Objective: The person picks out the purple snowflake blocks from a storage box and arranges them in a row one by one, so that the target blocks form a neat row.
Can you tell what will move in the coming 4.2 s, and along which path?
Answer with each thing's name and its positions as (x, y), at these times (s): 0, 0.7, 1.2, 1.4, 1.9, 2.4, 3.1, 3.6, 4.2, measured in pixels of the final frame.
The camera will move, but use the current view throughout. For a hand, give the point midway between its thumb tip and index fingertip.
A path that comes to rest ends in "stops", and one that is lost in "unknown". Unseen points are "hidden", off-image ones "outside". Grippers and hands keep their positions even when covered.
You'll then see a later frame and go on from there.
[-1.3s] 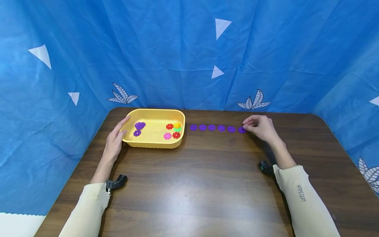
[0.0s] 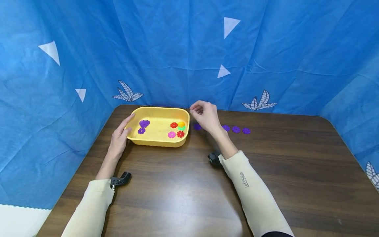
purple snowflake block: (143, 124) (143, 124) (143, 124) (143, 124) (151, 129) (152, 131) (158, 130) (174, 118) (200, 116)
right hand: (190, 110) (161, 118) (145, 126) (142, 129) (150, 133) (150, 132) (157, 127) (174, 115) (199, 112)

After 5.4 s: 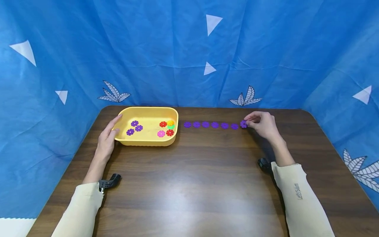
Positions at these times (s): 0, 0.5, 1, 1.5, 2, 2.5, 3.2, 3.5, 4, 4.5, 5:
purple snowflake block: (139, 128) (139, 128) (139, 128) (139, 128) (139, 128) (139, 128) (139, 128) (142, 130) (145, 132) (145, 132) (151, 123)

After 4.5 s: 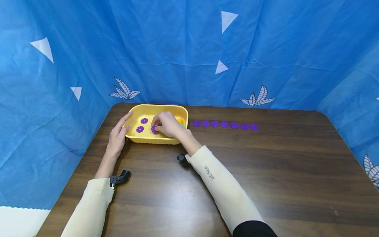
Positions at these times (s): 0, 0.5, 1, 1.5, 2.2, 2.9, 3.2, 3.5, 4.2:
purple snowflake block: (155, 130) (162, 121) (182, 117) (210, 116) (255, 122) (266, 127) (265, 128) stops
right hand: (152, 128) (160, 119) (181, 114) (210, 114) (257, 119) (269, 125) (268, 126) (267, 125) (257, 114)

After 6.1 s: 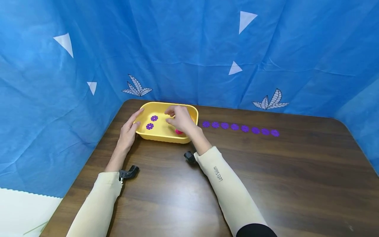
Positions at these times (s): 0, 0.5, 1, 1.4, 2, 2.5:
purple snowflake block: (150, 126) (150, 126) (150, 129) (152, 129) (155, 127) (165, 117)
right hand: (165, 117) (148, 124) (148, 130) (150, 129) (152, 128) (163, 115)

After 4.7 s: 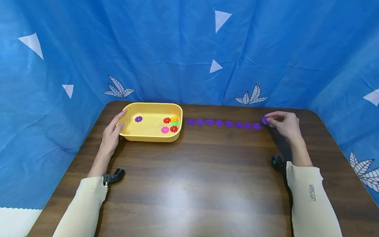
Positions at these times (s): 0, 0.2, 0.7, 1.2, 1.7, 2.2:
right hand: (269, 118) (269, 121) (269, 122) (268, 117) (244, 108) (209, 102)

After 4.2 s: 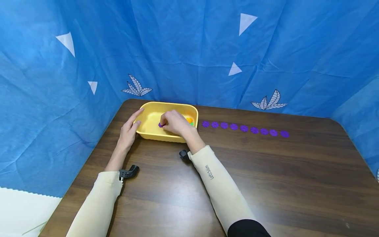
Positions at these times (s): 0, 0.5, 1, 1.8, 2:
purple snowflake block: (161, 124) (162, 127) (163, 127) (169, 120) (176, 117)
right hand: (160, 127) (161, 127) (160, 128) (167, 119) (174, 115)

